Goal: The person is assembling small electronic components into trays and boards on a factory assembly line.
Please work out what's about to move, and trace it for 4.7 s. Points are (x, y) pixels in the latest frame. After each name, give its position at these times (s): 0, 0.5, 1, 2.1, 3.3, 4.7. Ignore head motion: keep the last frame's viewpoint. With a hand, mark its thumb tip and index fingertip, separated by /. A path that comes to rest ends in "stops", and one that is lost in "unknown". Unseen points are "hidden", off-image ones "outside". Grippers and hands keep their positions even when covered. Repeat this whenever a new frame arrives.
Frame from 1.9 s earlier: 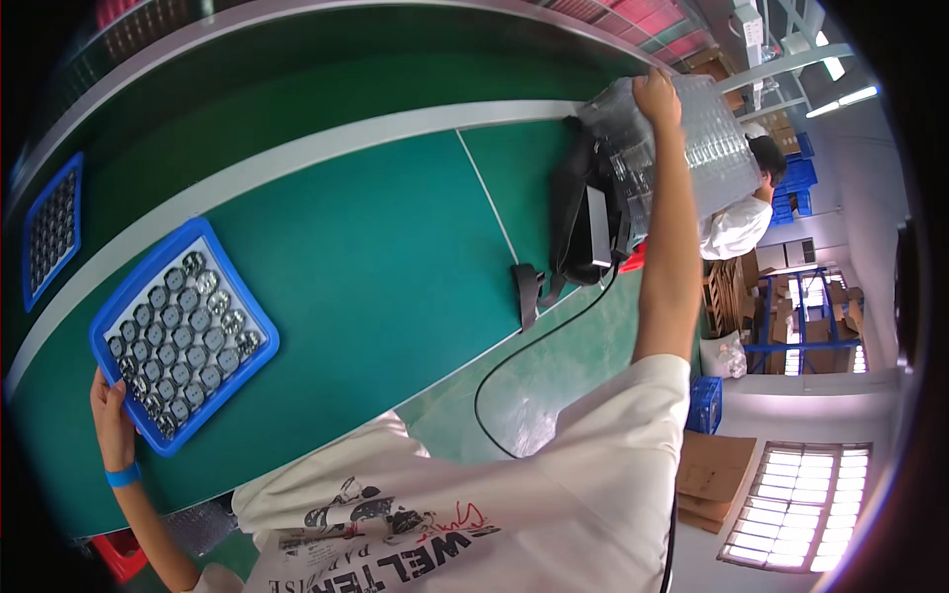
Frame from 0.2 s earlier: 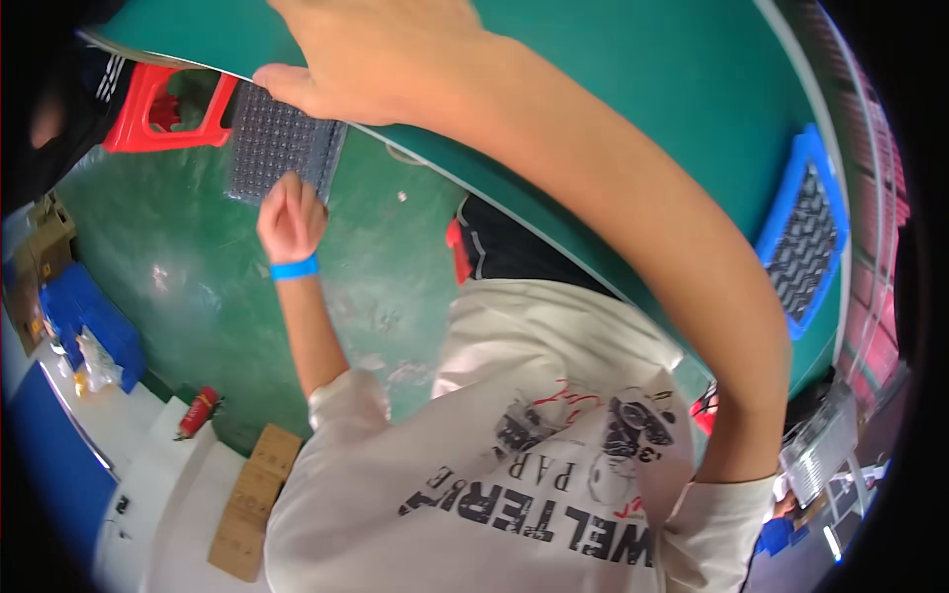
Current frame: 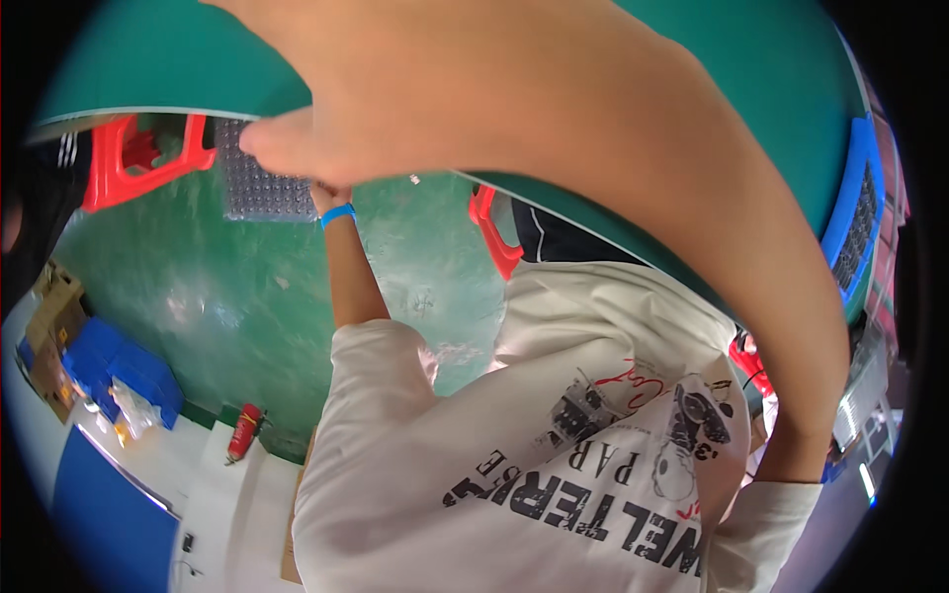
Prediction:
blue tray of grey housings: (856, 216) (856, 216) (856, 216) (856, 216) (778, 175) (767, 207)
clear blister tray of circuit boards: (270, 175) hidden hidden (197, 237) (607, 216) (799, 202)
left hand: (313, 172)/(318, 161) (330, 157)/(342, 146) (331, 166)/(340, 160) (221, 222)/(219, 213) (152, 245)/(188, 175) (818, 64)/(807, 41)
right hand: (291, 81)/outside (406, 49)/outside (427, 67)/outside (284, 124)/outside (815, 135)/(812, 119) (839, 190)/(845, 171)

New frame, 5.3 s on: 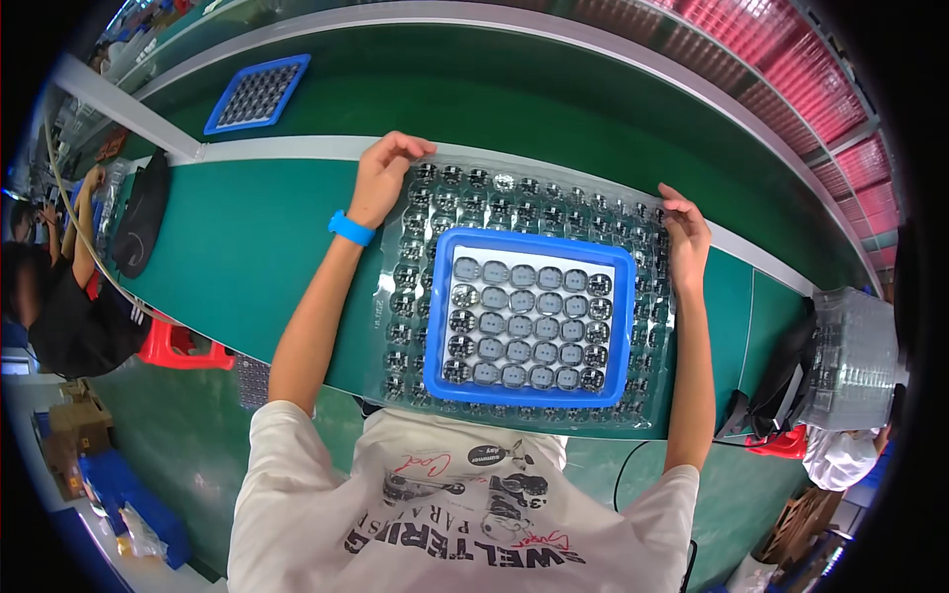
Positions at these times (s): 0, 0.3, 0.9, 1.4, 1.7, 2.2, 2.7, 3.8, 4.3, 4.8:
small round circuit board: hidden (424, 183) (423, 174) (468, 271) (466, 275) stops
small round circuit board: hidden hidden (663, 215) (574, 280) stops
small round circuit board: hidden hidden (452, 177) (452, 177) (452, 177) (452, 177) (452, 177) (449, 178) (446, 178) (486, 291)
small round circuit board: hidden hidden hidden hidden hidden hidden (636, 210) (639, 214) (578, 305) (575, 305)
left hand: (403, 166)/(422, 153) (416, 199)/(422, 189) (412, 182)/(411, 177) (459, 289)/(458, 278) (458, 291)/(458, 281) (457, 292)/(458, 278) (455, 291)/(452, 281) (441, 189)/(441, 181) (440, 184)/(440, 178) (464, 308)/(465, 298)
right hand: (667, 223)/(662, 202) (667, 244)/(661, 232) (669, 232)/(664, 225) (588, 296)/(586, 284) (588, 302)/(584, 291) (584, 303)/(583, 293) (581, 301)/(582, 294) (645, 228)/(644, 218) (608, 322)/(609, 315) (595, 325)/(594, 318)

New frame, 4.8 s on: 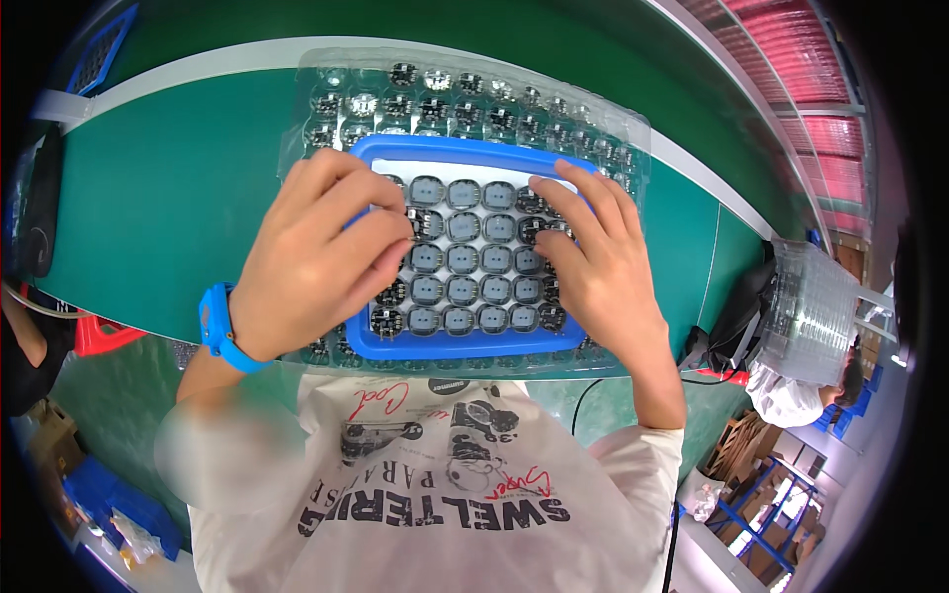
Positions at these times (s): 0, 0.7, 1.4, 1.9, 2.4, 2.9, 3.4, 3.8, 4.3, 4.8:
small round circuit board: (420, 224) (429, 189) stops
small round circuit board: (402, 74) (402, 74) (402, 74) (402, 74) (402, 74) (402, 74) (399, 63) (422, 223) stops
small round circuit board: hidden hidden hidden hidden hidden hidden (592, 126) (527, 260) stops
left hand: (391, 243)/(392, 233) (404, 208)/(415, 194) (397, 214)/(406, 205) (392, 208)/(403, 201) (402, 206)/(405, 202) (420, 197)/(413, 186) (392, 71)/(389, 63) (399, 259)/(404, 246) (400, 250)/(413, 236) (400, 256)/(399, 246)

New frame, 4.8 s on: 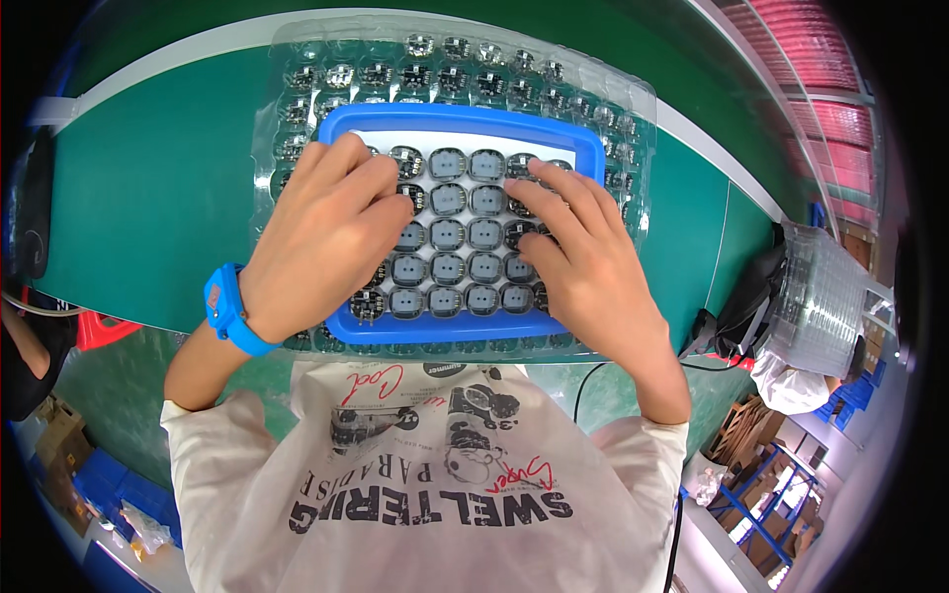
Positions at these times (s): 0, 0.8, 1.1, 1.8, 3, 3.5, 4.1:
small round circuit board: (420, 46) (415, 50) (399, 56) (405, 234) (409, 231) (414, 235) (405, 231)
small round circuit board: (552, 70) (550, 72) (569, 190) (518, 265) stops
left hand: (383, 236)/(381, 224) (406, 60)/(408, 43) (378, 74)/(370, 64) (372, 267)/(382, 248) (375, 266)/(389, 248) (384, 272)/(385, 258) (338, 132)/(337, 116)
right hand: (541, 261)/(546, 254) (559, 89)/(559, 76) (589, 225)/(596, 211) (545, 301)/(539, 290) (543, 296)/(544, 289) (543, 301)/(544, 294) (631, 145)/(631, 131)

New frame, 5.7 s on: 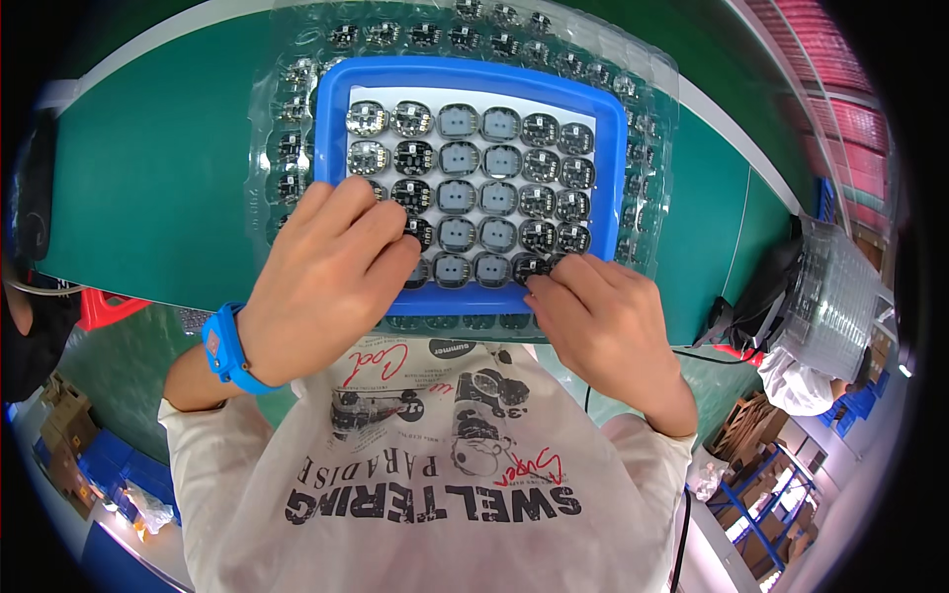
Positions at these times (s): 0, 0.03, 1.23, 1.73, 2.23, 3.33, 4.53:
small round circuit board: hidden hidden hidden hidden (292, 93) (414, 274) (417, 271)
small round circuit board: hidden hidden hidden (630, 99) (574, 215) (496, 271) (496, 268)
left hand: (389, 277)/(393, 256) (389, 278)/(392, 256) (382, 265)/(397, 246) (295, 68)/(305, 48) (282, 101)/(292, 80) (388, 317)/(404, 293) (388, 317)/(410, 286)
right hand: (541, 306)/(544, 291) (541, 306)/(544, 291) (572, 266)/(576, 248) (640, 100)/(639, 92) (591, 236)/(589, 222) (516, 307)/(512, 294) (518, 305)/(514, 293)

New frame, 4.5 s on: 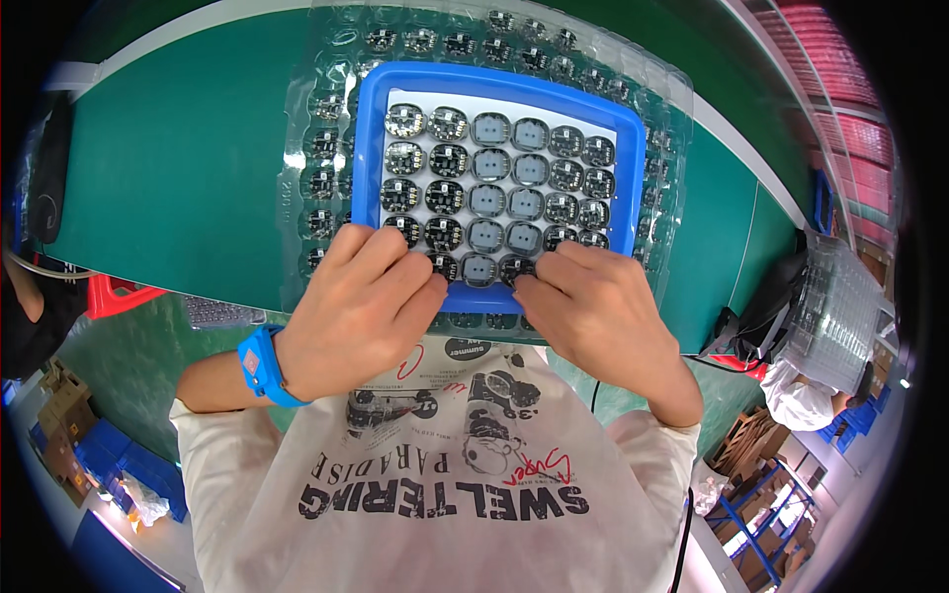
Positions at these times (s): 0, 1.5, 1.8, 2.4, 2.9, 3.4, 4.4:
small round circuit board: hidden (383, 39) (383, 39) (380, 47) (473, 103) (501, 128) (486, 131)
small round circuit board: hidden (569, 39) (569, 39) (569, 43) (548, 107) (527, 131) (524, 137)
left hand: (410, 313)/(434, 282) (410, 306)/(426, 281) (419, 315)/(425, 293) (364, 58)/(369, 42) (451, 116)/(446, 109) (486, 143)/(476, 137) (490, 38)/(482, 29)
right hand: (535, 306)/(533, 294) (491, 310)/(472, 284) (486, 313)/(480, 295) (588, 61)/(585, 47) (575, 121)/(577, 112) (539, 151)/(557, 148) (546, 47)/(551, 41)

